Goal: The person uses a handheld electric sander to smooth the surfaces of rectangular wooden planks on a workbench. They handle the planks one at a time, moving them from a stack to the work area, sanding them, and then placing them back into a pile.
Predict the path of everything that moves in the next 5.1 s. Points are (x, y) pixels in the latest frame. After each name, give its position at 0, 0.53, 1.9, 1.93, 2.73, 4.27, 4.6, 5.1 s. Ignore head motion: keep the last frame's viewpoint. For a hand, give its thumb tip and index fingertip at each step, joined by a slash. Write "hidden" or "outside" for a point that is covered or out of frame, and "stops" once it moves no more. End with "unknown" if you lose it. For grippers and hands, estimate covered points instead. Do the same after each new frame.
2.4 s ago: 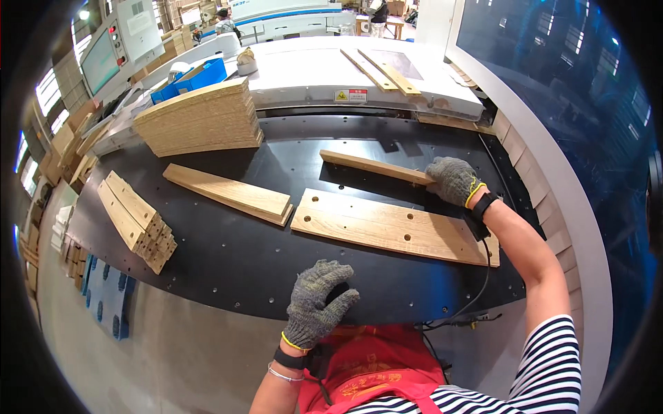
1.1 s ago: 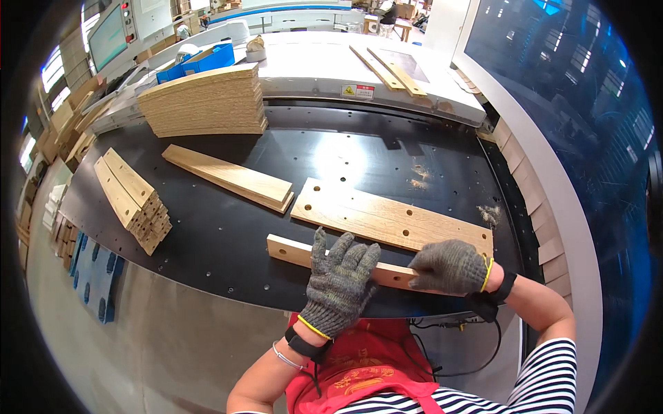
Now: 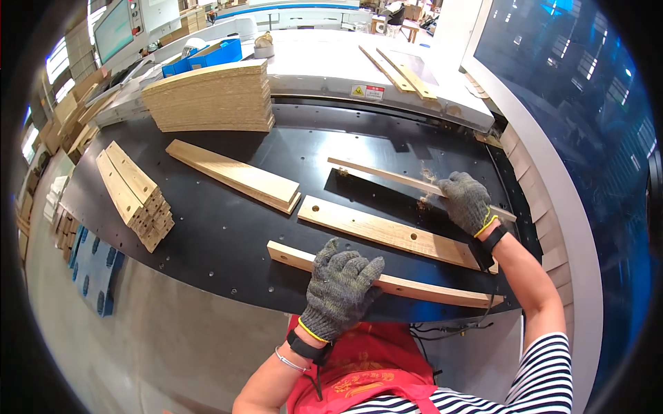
drilled wooden plank: (381, 282) (383, 283) (380, 282) (384, 282) (396, 280) (295, 113) (228, 66) (250, 169)
drilled wooden plank: (420, 185) (409, 187) (382, 275) (385, 275) (394, 273) hidden hidden hidden
drilled wooden plank: (397, 235) (397, 235) (415, 196) (413, 203) (402, 267) hidden hidden hidden
left hand: (373, 291)/(381, 262) (376, 290)/(383, 265) (376, 292)/(376, 255) (377, 292)/(376, 255) (378, 292)/(396, 247) (348, 186)/(329, 167) (254, 160)/(238, 141) (182, 172)/(229, 119)
right hand: (441, 201)/(440, 191) (453, 218)/(460, 211) (437, 216)/(438, 207) (437, 217)/(438, 209) (423, 298)/(423, 266) (423, 359)/(423, 355) (420, 359)/(425, 351) (414, 351)/(426, 340)

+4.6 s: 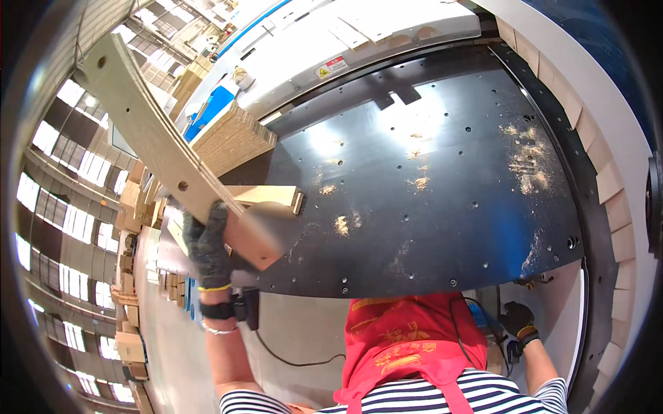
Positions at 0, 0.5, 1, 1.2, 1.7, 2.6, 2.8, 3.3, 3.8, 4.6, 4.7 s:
drilled wooden plank: (171, 166) (222, 213) (240, 154) (237, 158) (244, 219) (266, 215) (265, 213) (265, 210) (262, 214) (252, 223) (255, 229)
air blow gun: hidden hidden hidden hidden (546, 302) (384, 293) (415, 283) (530, 321) (504, 317) (563, 281) (560, 279)
left hand: (219, 207)/(211, 196) (185, 234)/(186, 197) (212, 140)/(230, 122) (208, 158)/(217, 133) (246, 247)/(231, 239) (266, 239)/(247, 233) (265, 238)/(245, 233) (264, 236)/(244, 228) (264, 237)/(241, 227) (255, 247)/(235, 236) (257, 249)/(238, 239)
right hand: (498, 317)/(505, 307) (505, 302)/(517, 288) (510, 287)/(515, 281) (512, 280)/(516, 274) (529, 298)/(539, 286) (394, 305)/(405, 293) (426, 304)/(436, 294) (531, 345)/(540, 338) (502, 336)/(515, 321) (554, 285)/(558, 274) (550, 280)/(554, 269)

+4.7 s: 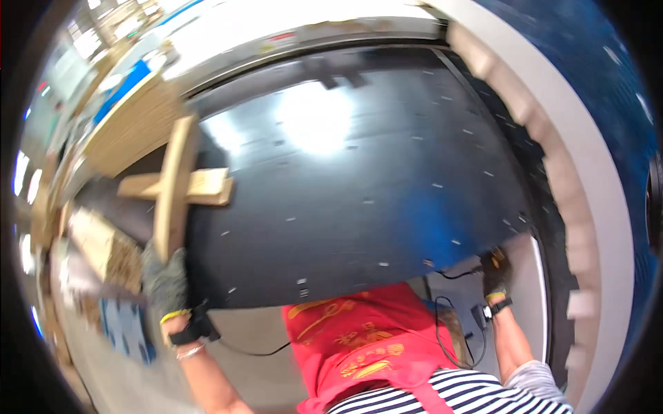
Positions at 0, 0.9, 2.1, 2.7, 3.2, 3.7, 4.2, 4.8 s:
drilled wooden plank: (169, 228) (264, 280) (96, 229) (90, 229) (99, 230) stops
plain wooden plank: (192, 183) (192, 183) (192, 183) (192, 183) (192, 183) (168, 182) (195, 183) (195, 183)
left hand: (176, 252)/(152, 240) (250, 307)/(237, 268) (187, 245)/(173, 238) (194, 246)/(176, 237) (192, 250)/(174, 241) (192, 252)/(172, 242) (233, 256)/(223, 241) (363, 184)/(383, 185)
right hand: (488, 258)/(489, 249) (418, 295)/(419, 245) (112, 226)/(152, 227) (90, 221)/(117, 204) (143, 232)/(130, 201) (233, 191)/(224, 156) (274, 244)/(261, 218) (334, 133)/(324, 141)

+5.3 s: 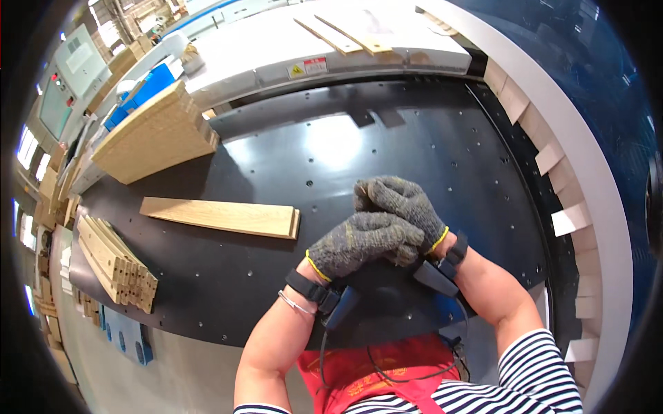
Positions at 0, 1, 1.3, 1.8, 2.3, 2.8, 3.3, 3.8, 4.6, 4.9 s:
drilled wooden plank: hidden (308, 89) (323, 88) (306, 112) (366, 206) (391, 229) (392, 231) (386, 228) stops
plain wooden plank: (220, 215) (220, 215) (220, 215) (220, 215) (220, 215) (206, 215) (293, 155) (373, 98) (398, 78) (399, 76)
left hand: (399, 236)/(414, 238) (387, 219)/(406, 219) (396, 219)/(415, 216) (394, 217)/(406, 209) (390, 208)/(375, 175) (385, 219)/(393, 195) (403, 243)/(405, 212) (398, 249)/(399, 209) (398, 254)/(399, 211) (396, 255)/(398, 210)
right hand: (374, 189)/(359, 192) (390, 122)/(389, 116) (401, 82)/(406, 82) (352, 141)/(356, 118) (451, 223)/(433, 188) (261, 239)/(246, 208) (381, 161)/(365, 135) (392, 117)/(398, 111) (376, 92)/(398, 96) (368, 94)/(391, 87)

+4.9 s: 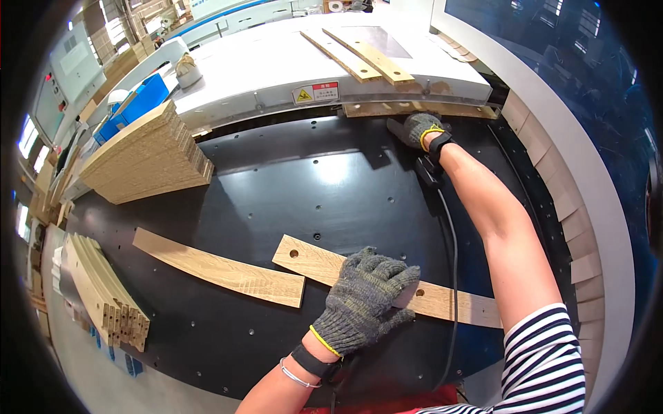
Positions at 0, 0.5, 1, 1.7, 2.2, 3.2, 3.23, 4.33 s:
plain wooden plank: (420, 108) (422, 108) (498, 123) stops
left hand: (411, 313)/(416, 268) (413, 313)/(418, 267) (415, 306)/(420, 265) outside outside outside outside outside
right hand: (381, 123)/(405, 114) (390, 122)/(412, 124) (401, 146)/(425, 129) (366, 359)/(351, 335) (337, 367)/(320, 347) (325, 373)/(313, 360) (325, 375)/(313, 362) (317, 371)/(310, 362)

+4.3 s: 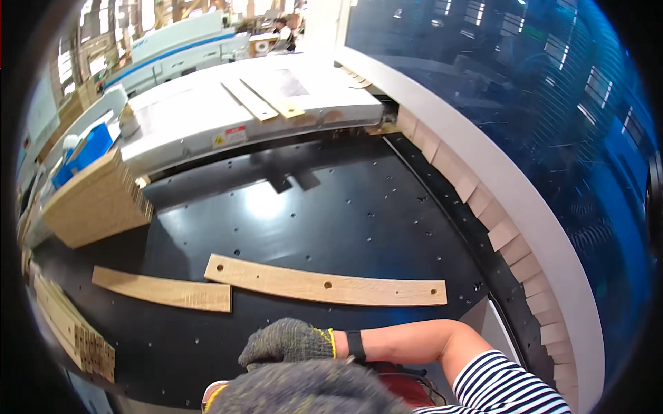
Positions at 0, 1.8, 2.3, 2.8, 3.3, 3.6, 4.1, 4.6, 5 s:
left hand: outside/(398, 413) (432, 330)/(431, 323) (334, 309)/(339, 301) (220, 250)/(225, 247) (183, 254)/(192, 243) (185, 252)/(193, 242) (188, 247)/(196, 239) stops
right hand: (257, 369)/(250, 362) (260, 379)/(240, 369) (267, 366)/(253, 355) (254, 346)/(250, 341) (254, 346)/(247, 341) (255, 347)/(248, 343) (258, 346)/(249, 341) stops

